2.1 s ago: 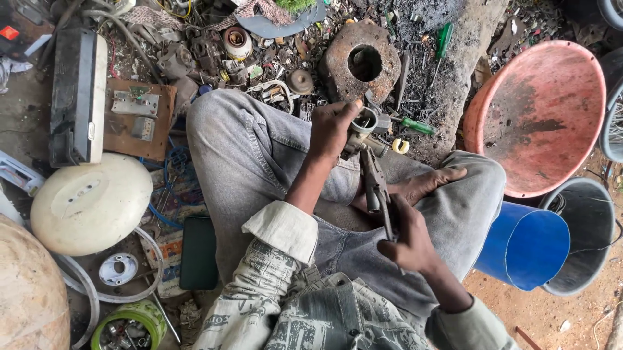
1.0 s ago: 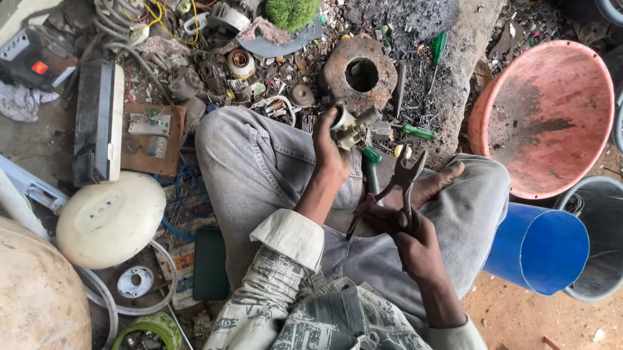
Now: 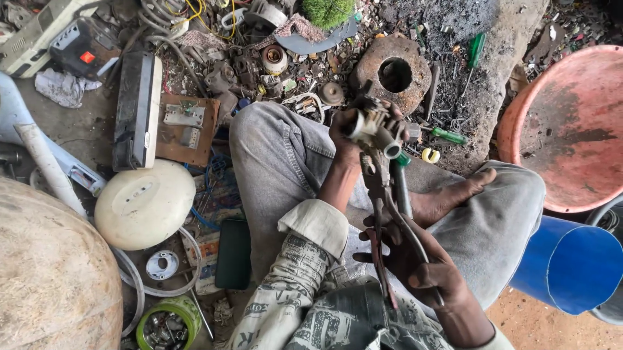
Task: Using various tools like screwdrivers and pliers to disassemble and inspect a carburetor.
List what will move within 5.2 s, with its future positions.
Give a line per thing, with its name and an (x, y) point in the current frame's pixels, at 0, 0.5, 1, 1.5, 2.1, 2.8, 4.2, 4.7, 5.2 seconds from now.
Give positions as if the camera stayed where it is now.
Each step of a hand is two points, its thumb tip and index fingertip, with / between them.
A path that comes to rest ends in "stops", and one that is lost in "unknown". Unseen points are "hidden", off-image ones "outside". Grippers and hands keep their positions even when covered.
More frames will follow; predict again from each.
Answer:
metal carburetor: (375, 129) (384, 138) (377, 132) (396, 133) (400, 140) (401, 145) (383, 127) (401, 144) (411, 152)
pliers with one red grip: (378, 182) (384, 190) (384, 184) (402, 184) (401, 190) (403, 196) (404, 206) (407, 199) (414, 198)
left hand: (349, 111)/(386, 107) (372, 126)/(392, 114) (354, 119)/(373, 106) (388, 122)/(392, 107) (402, 132)/(408, 124) (413, 122)/(408, 135) (363, 107)/(380, 100) (400, 142)/(413, 124) (424, 162)/(431, 143)
right hand: (415, 281)/(380, 211) (419, 293)/(387, 234) (394, 283)/(376, 219) (433, 278)/(408, 233) (441, 292)/(412, 247) (411, 270)/(403, 223) (418, 286)/(399, 247) (440, 290)/(416, 235) (438, 278)/(418, 224)

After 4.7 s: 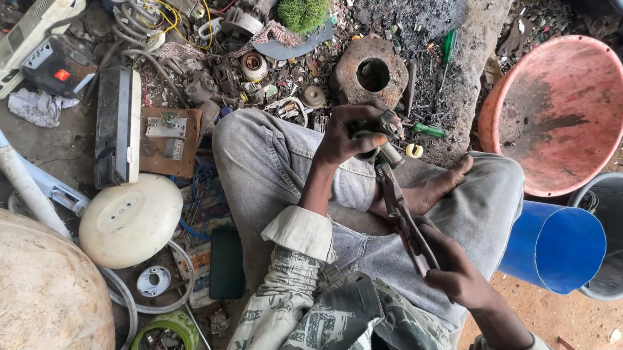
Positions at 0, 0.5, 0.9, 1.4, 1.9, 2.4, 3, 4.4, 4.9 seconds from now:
metal carburetor: (381, 142) (392, 149) (381, 129) (334, 116) (350, 120) (362, 130) (352, 130) (337, 116) (336, 119)
pliers with one red grip: (393, 195) (399, 194) (399, 180) (403, 181) (387, 176) hidden hidden (369, 145) (364, 146)
left hand: (379, 140)/(391, 122) (404, 158)/(409, 139) (377, 110)/(380, 106) (310, 101)/(313, 98) (347, 110)/(346, 97) (360, 127)/(361, 105) (342, 120)/(349, 106) (316, 99)/(322, 97) (324, 107)/(321, 95)
right hand: (431, 282)/(405, 230) (428, 270)/(405, 219) (410, 237)/(410, 216) (405, 263)/(387, 219) (393, 213)/(385, 192) (381, 150)/(390, 135) (379, 147)/(386, 136) (374, 160)/(378, 150) (383, 165)/(392, 169)

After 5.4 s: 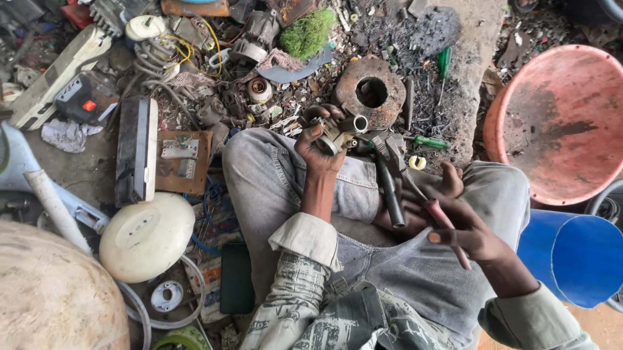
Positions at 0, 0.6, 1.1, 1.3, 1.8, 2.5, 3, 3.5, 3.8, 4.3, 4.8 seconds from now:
metal carburetor: (338, 135) (358, 147) (373, 147) (375, 149) (383, 153) (383, 156) (361, 146) (353, 133) (351, 134) (352, 140) (362, 157)
pliers with one red grip: (397, 165) (379, 187) (387, 193) (392, 195) (388, 198) (388, 200) (412, 194) (402, 185) (406, 178) (400, 194) (388, 207)
left hand: (317, 128)/(323, 114) (341, 148)/(354, 130) (378, 150)/(382, 140) (382, 149)/(380, 142) (392, 154)/(385, 145) (393, 162)/(391, 149) (365, 127)/(370, 128) (341, 117)/(346, 115) (329, 117)/(339, 111) (330, 128)/(345, 116) (361, 158)/(374, 148)
right hand: (432, 231)/(422, 201) (436, 264)/(397, 220) (437, 256)/(412, 226) (433, 251)/(418, 228) (430, 248)/(411, 226) (428, 253)/(409, 241) (421, 241)/(420, 231) (411, 246)/(405, 208) (415, 247)/(402, 223) (432, 270)/(412, 232) (432, 274)/(409, 252)

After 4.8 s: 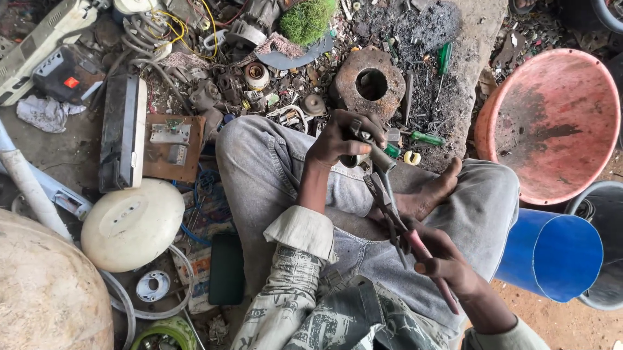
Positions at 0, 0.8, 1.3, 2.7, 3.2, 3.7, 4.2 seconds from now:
metal carburetor: (364, 149) (376, 150) (378, 147) (388, 136) (367, 137) (358, 129) (356, 131)
pliers with one red grip: (384, 200) (382, 200) (385, 200) (400, 196) (401, 180) (436, 175) (481, 176)
left hand: (363, 150)/(377, 140) (388, 153)/(389, 145) (390, 148)/(387, 143) (397, 142)/(383, 141) (370, 114)/(372, 117) (344, 112)/(353, 106) (344, 117)/(351, 109)
right hand: (426, 268)/(402, 246) (404, 254)/(396, 236) (405, 255)/(406, 236) (414, 230)/(420, 207) (404, 230)/(396, 218) (423, 208)/(422, 198) (446, 217)/(448, 188)

